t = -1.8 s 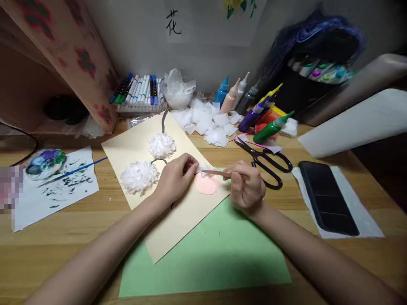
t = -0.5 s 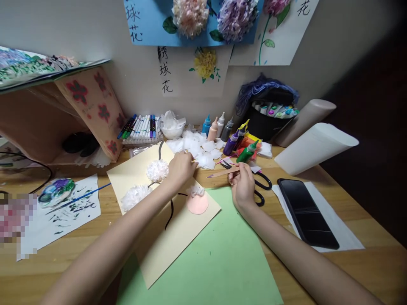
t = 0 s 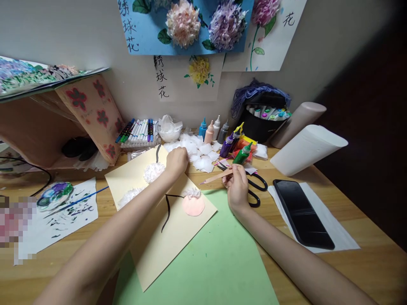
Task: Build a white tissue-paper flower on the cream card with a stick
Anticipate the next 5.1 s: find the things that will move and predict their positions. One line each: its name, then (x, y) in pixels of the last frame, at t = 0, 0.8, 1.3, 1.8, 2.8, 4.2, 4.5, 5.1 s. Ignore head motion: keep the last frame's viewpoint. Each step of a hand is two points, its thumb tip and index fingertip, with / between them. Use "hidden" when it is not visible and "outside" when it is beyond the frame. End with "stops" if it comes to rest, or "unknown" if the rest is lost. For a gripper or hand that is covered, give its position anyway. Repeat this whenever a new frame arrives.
wooden craft stick: (221, 175) (199, 206) (202, 202) (198, 206) (200, 202) (203, 196) (210, 190) (210, 236)
white tissue-paper piece: hidden (186, 207) (188, 200) (187, 196) (188, 196) (187, 195) (187, 194) (183, 196)
left hand: (185, 155)/(186, 159) (179, 205)/(181, 210) (183, 197)/(182, 202) (182, 197)/(182, 200) (184, 195)/(184, 200) (183, 193)/(181, 201) (183, 193)/(181, 200) (175, 189)/(176, 195)
right hand: (234, 164)/(231, 169) (204, 212)/(198, 212) (207, 207)/(201, 208) (205, 213)/(200, 216) (206, 204)/(201, 206) (208, 196)/(204, 197) (223, 185)/(220, 186) (217, 202)/(215, 213)

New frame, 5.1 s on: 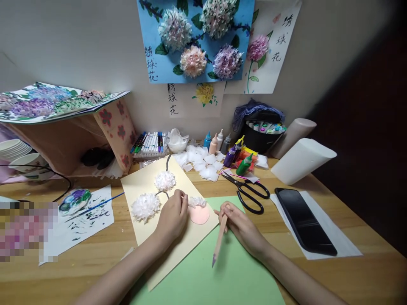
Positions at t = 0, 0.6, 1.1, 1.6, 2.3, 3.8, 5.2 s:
wooden craft stick: (220, 238) (230, 206) (237, 202) (243, 202) (241, 203) (231, 225) (222, 202)
white tissue-paper piece: hidden hidden (201, 154) (210, 165) (207, 192) (211, 197) (206, 198)
left hand: (186, 195)/(186, 201) (222, 214)/(217, 223) (203, 155)/(200, 151) (211, 158)/(208, 163) (204, 187)/(203, 185) (205, 202)/(209, 204) (197, 192)/(204, 194)
right hand: (225, 207)/(224, 217) (244, 195)/(239, 197) (243, 193)/(236, 202) (243, 195)/(236, 204) (243, 195)/(238, 205) (221, 223)/(216, 223) (217, 198)/(218, 208)

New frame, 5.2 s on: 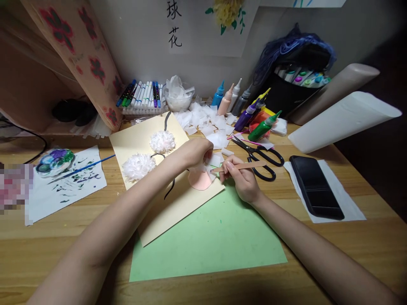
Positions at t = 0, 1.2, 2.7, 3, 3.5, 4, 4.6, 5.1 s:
wooden craft stick: (234, 167) (251, 160) (248, 163) (249, 163) (238, 167) (257, 177) (236, 177) (237, 177)
white tissue-paper piece: (211, 164) (225, 158) (222, 165) (222, 165) (215, 171) (209, 170) (206, 172) (206, 171)
left hand: (200, 157)/(209, 159) (204, 170)/(210, 168) (208, 166)/(206, 167) (207, 167)/(205, 169) stops
right hand: (228, 162)/(227, 174) (234, 158)/(245, 157) (231, 162)/(239, 160) (231, 162)/(240, 159) (221, 168)/(227, 164) (247, 160)/(231, 171) (226, 165)/(220, 180) (229, 164)/(223, 181)

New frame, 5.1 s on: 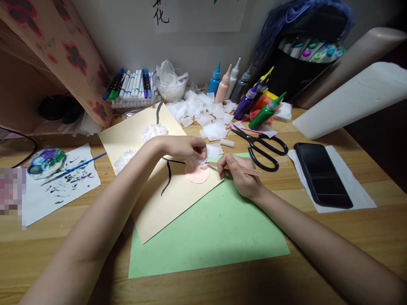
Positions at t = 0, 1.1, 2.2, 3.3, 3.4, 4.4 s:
wooden craft stick: (235, 169) (231, 174) (232, 166) (244, 154) (244, 152) (249, 186)
white tissue-paper piece: hidden hidden hidden (224, 147) (224, 149) (197, 172)
left hand: (201, 160)/(202, 161) (202, 157)/(202, 159) (204, 158)/(202, 159) (227, 143)/(216, 149) (227, 142)/(218, 147) (197, 165)/(202, 170)
right hand: (227, 156)/(221, 174) (227, 164)/(224, 183) (223, 154)/(224, 175) (227, 152)/(234, 147) (226, 152)/(235, 146) (254, 177)/(233, 188)

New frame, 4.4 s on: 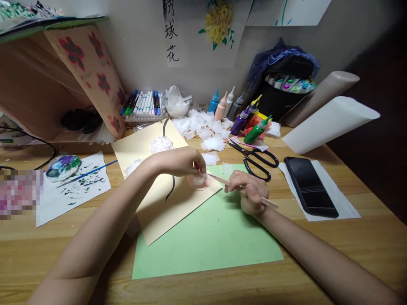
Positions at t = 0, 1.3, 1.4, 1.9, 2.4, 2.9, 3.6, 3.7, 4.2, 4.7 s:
wooden craft stick: (243, 191) (226, 178) (226, 178) (220, 195) (220, 179) (216, 160) (219, 184) (219, 184) (221, 167) (246, 173)
white tissue-paper piece: (199, 179) (198, 172) stops
left hand: (198, 173)/(203, 178) (192, 160)/(199, 162) (191, 160)/(199, 162) (191, 161)/(199, 164) (189, 161)/(196, 165) (190, 162)/(194, 167) stops
right hand: (246, 183)/(230, 193) (223, 166)/(215, 180) (225, 166)/(217, 180) (213, 189)/(208, 196) (215, 166)/(211, 181) (205, 145)/(207, 166) (212, 177)/(210, 188) (213, 176)/(211, 187) (214, 151)/(212, 169) (237, 158)/(230, 170)

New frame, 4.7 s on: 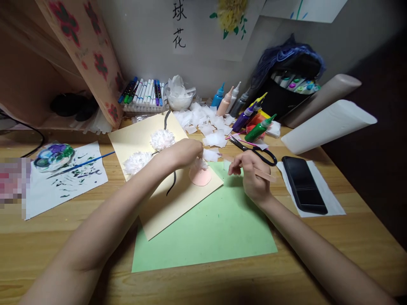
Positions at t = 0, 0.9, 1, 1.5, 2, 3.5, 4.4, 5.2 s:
wooden craft stick: (251, 170) (241, 168) (241, 168) (228, 188) (222, 185) (218, 178) (238, 158) (239, 157)
white tissue-paper piece: (227, 166) (220, 168) (214, 170) (201, 169) (199, 166) (199, 163) (198, 162) hidden
left hand: (190, 157)/(195, 163) (216, 166)/(213, 167) (206, 166)/(205, 169) (193, 167)/(192, 165) (192, 159)/(194, 158) (189, 158)/(193, 159) (188, 159)/(193, 159) (212, 153)/(211, 146)
right hand: (244, 155)/(234, 167) (225, 168)/(232, 167) (229, 164)/(229, 167) (226, 182)/(212, 189) (217, 179)/(208, 185) (213, 168)/(209, 183) (229, 150)/(227, 157) (225, 152)/(230, 152)

